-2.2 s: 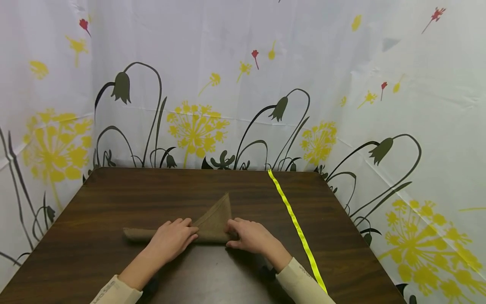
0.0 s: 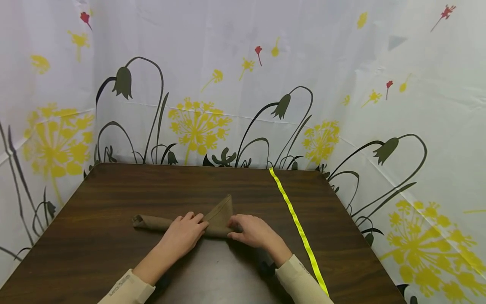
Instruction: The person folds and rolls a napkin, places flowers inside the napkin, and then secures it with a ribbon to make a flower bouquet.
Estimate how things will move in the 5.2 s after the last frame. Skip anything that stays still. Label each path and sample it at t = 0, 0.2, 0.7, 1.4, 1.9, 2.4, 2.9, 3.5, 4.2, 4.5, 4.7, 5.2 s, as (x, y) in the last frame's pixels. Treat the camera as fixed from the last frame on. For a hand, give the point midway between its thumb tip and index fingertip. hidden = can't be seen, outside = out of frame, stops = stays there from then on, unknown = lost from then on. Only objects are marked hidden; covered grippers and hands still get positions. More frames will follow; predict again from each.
brown cloth napkin: (200, 226) (199, 232) (195, 234) (194, 234) (193, 233) (191, 236) (189, 233) (190, 232) (192, 226) (193, 222) stops
left hand: (197, 229) (196, 233) (200, 235) (201, 233) (201, 233) (203, 238) (204, 233) (203, 238) (207, 228) (208, 225) stops

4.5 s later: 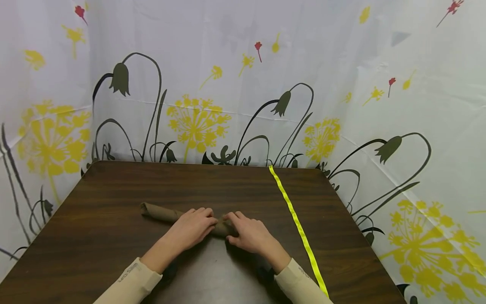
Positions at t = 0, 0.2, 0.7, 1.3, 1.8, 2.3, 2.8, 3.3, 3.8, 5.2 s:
brown cloth napkin: (191, 221) (191, 220) (191, 218) (191, 214) (193, 213) (201, 209) (209, 209) (213, 210) (215, 212) (215, 214)
left hand: (206, 224) (207, 222) (207, 221) (210, 215) (182, 208) (180, 194) (194, 185) (206, 183) (209, 183) (208, 201)
right hand: (217, 227) (218, 227) (220, 223) (220, 221) (220, 221) (220, 228) (213, 235) (210, 241) (209, 243) (279, 217)

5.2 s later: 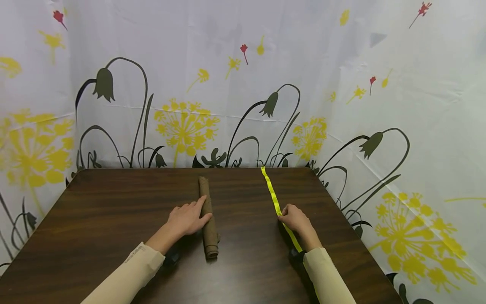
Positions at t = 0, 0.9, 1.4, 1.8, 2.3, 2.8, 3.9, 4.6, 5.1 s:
yellow ribbon: (283, 218) (245, 215) (215, 198) (208, 183) (208, 166) (205, 167) (208, 177) (210, 191) (210, 204)
left hand: (200, 205) (232, 200) (203, 196) (175, 180) (174, 170) (176, 172) (178, 183) (178, 194) (177, 204)
right hand: (271, 216) (232, 214) (213, 202) (218, 194) (218, 175) (216, 172) (218, 182) (220, 192) (222, 202)

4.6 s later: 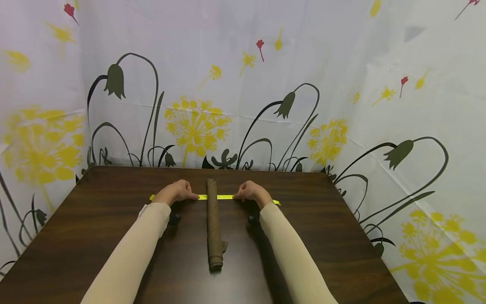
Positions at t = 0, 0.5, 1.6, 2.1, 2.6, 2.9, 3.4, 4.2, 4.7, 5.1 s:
yellow ribbon: (217, 198) (217, 209) (210, 225) (208, 225) (204, 226) (204, 226) (207, 228) (204, 223) (208, 212) (208, 211)
left hand: (185, 196) (184, 207) (152, 227) (121, 229) (106, 229) (108, 219) (135, 189) (188, 162) (202, 163) (203, 169)
right hand: (229, 197) (231, 207) (247, 227) (268, 227) (275, 224) (276, 214) (268, 191) (220, 177) (200, 172) (201, 168)

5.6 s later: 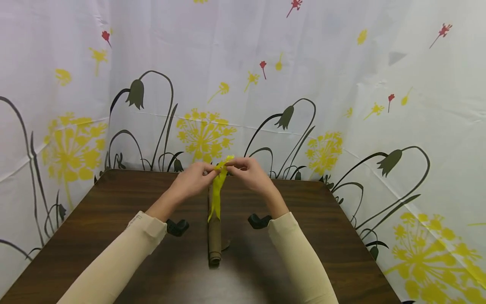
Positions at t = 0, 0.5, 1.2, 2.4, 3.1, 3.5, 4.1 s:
yellow ribbon: (215, 207) (215, 210) (213, 217) (212, 217) (211, 215) stops
left hand: (213, 172) (202, 175) (201, 176) stops
right hand: (216, 168) (220, 189) (188, 256) (208, 218) stops

